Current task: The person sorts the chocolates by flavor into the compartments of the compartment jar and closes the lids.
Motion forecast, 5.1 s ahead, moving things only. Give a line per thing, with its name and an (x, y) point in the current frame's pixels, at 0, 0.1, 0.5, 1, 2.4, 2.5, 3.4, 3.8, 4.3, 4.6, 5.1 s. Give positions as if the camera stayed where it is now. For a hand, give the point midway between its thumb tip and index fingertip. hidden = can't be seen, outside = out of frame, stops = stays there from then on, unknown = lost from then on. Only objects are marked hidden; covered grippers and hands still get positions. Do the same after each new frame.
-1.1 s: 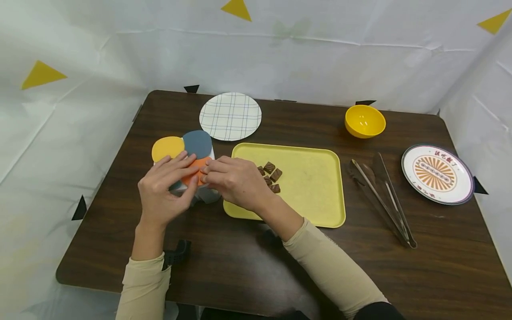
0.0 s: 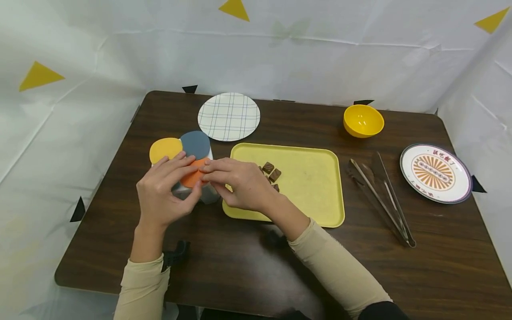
dark blue jar lid: (195, 145) (195, 145) (196, 146) (203, 151) (197, 170) (197, 170) (195, 165) (194, 160) (194, 157) stops
left hand: (202, 173) (203, 172) (208, 173) (205, 177) (200, 169) (202, 170) (197, 163) (194, 160) stops
right hand: (211, 181) (212, 180) (215, 158) (218, 158) (211, 173) (211, 174) (210, 164) (214, 158) (214, 157) (215, 159) (235, 157)

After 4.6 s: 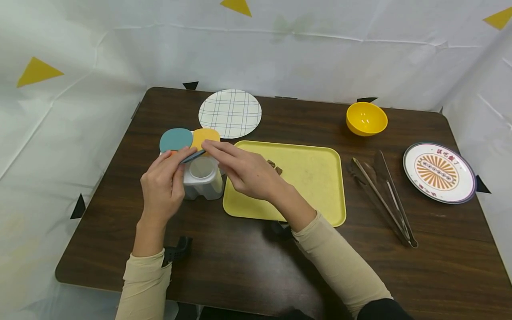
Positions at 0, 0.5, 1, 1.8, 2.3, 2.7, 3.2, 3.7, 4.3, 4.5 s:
metal tongs: (388, 197) (388, 197) (388, 197) (388, 197) (385, 190) (386, 190) (388, 191) (389, 192) (378, 183) (357, 182)
right hand: (216, 158) (236, 155) (310, 149) (383, 176) (379, 182) (377, 182) (383, 185) (381, 188) (366, 175) (344, 176)

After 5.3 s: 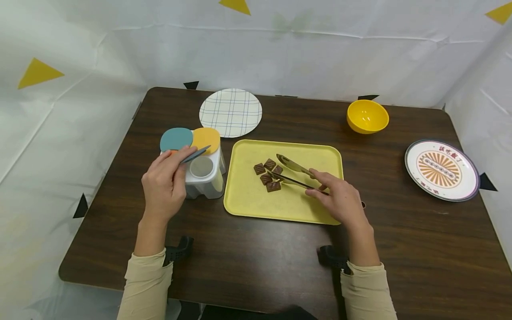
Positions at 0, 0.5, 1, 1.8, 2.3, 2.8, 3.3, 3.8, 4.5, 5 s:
metal tongs: (314, 181) (309, 180) (313, 176) (265, 170) (249, 169) (246, 168) (248, 169) (288, 168) (311, 190) (310, 189)
brown chocolate piece: (277, 172) (277, 170) (278, 164) (223, 163) (205, 166) (202, 165) hidden hidden hidden hidden
right hand: (308, 180) (305, 179) (308, 175) (267, 173) (251, 172) (249, 170) (251, 171) (286, 169) (307, 190) (306, 189)

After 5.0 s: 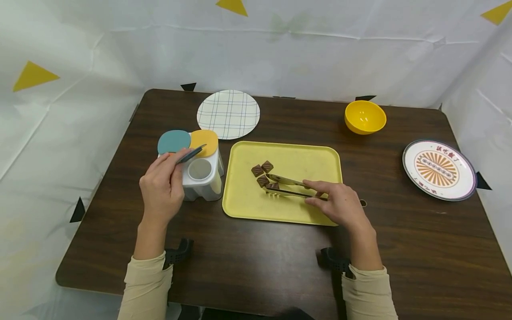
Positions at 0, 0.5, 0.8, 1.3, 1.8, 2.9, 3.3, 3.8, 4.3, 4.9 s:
metal tongs: (309, 190) (309, 190) (310, 187) (310, 182) (286, 172) (246, 166) (246, 166) (265, 167) (314, 168) (379, 179)
brown chocolate piece: (272, 187) (274, 184) (275, 182) (270, 177) (241, 170) (201, 170) hidden hidden hidden hidden
right hand: (304, 191) (305, 189) (307, 188) (307, 184) (286, 176) (246, 167) (246, 167) (263, 169) (309, 168) (373, 171)

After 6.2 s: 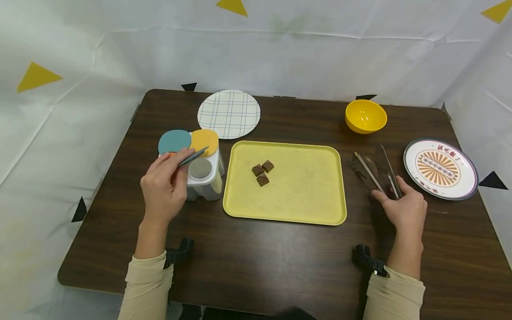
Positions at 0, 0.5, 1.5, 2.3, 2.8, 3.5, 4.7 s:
dark blue jar lid: (194, 156) (197, 160) (201, 168) stops
left hand: (193, 157) (196, 159) (202, 167) stops
right hand: (383, 181) (386, 175) (256, 174) (211, 182) stops

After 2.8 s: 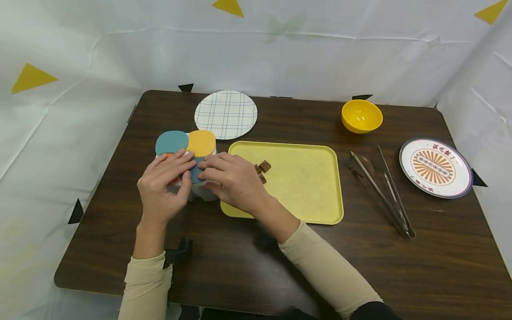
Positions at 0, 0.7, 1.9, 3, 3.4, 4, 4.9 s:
dark blue jar lid: (197, 171) (196, 171) (196, 170) (196, 170) (195, 172) (180, 178) (164, 166)
left hand: (196, 166) (196, 167) (196, 168) (209, 170) (206, 169) (196, 169) (202, 173)
right hand: (205, 180) (205, 180) (206, 180) (217, 151) (216, 149) (210, 152) (209, 172)

